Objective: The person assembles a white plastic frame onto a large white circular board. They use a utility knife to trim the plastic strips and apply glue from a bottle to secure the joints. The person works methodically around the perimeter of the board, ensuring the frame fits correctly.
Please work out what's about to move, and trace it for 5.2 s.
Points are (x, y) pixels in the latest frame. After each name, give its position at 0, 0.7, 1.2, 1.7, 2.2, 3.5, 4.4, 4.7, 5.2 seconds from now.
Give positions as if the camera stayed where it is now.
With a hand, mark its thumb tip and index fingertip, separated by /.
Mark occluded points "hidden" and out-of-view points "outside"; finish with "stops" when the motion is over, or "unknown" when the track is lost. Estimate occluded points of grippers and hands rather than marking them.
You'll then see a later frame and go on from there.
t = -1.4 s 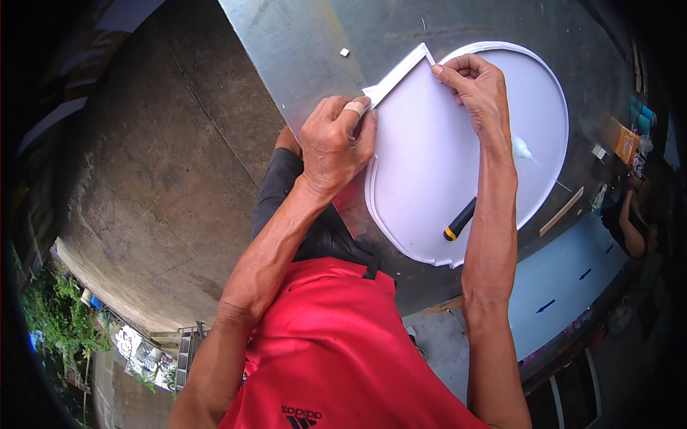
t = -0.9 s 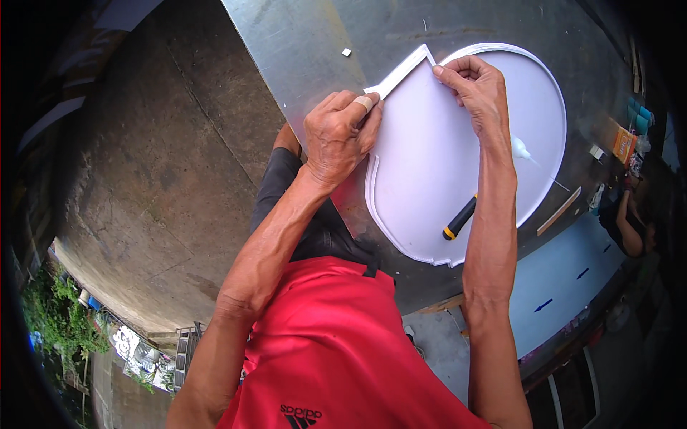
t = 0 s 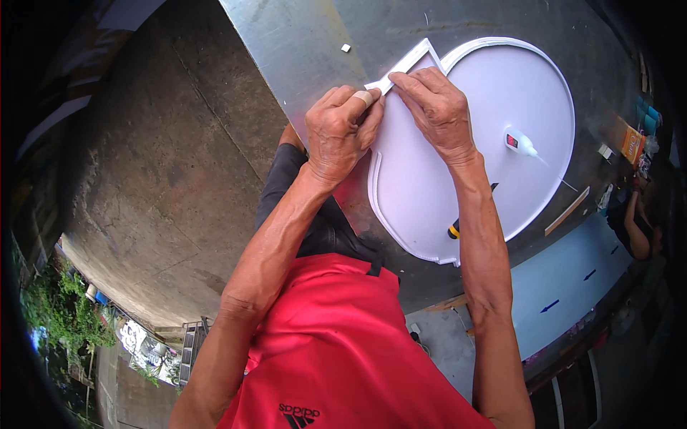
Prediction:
long white plastic strip: (385, 84) (386, 83) (385, 81) (331, 139) (302, 174) (327, 165) (327, 162) (326, 153) (338, 140)
left hand: (380, 103)/(377, 95) (380, 100)/(378, 92) (382, 94)/(378, 83) (297, 154)/(296, 141) (249, 244)/(251, 237) (196, 196)/(199, 187) (227, 40)/(238, 36) (331, 44)/(360, 37) (360, 73)/(400, 66)
right hand: (401, 91)/(395, 75) (403, 85)/(406, 76) (389, 84)/(392, 91) (390, 74)/(397, 77) (411, 59)/(417, 61) (417, 72)/(420, 72) (395, 95)/(400, 90) (386, 92)/(386, 88) (379, 94)/(376, 94)

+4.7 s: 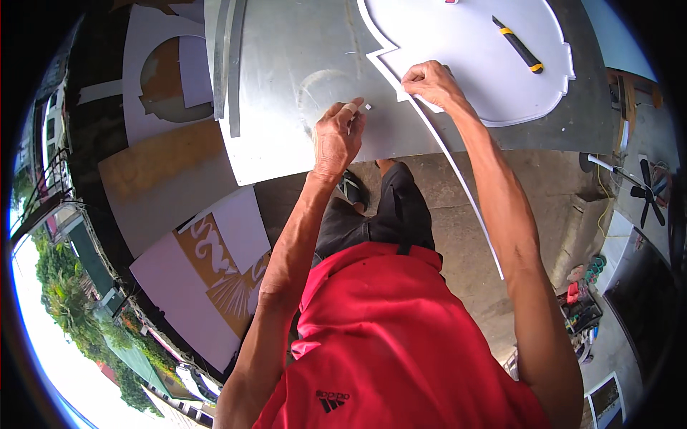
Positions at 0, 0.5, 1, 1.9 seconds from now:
long white plastic strip: (441, 143) (432, 131) (431, 129) (448, 156)
left hand: (362, 115)/(361, 97) (388, 102)/(387, 75) (394, 85)/(381, 87) (394, 83)/(383, 85)

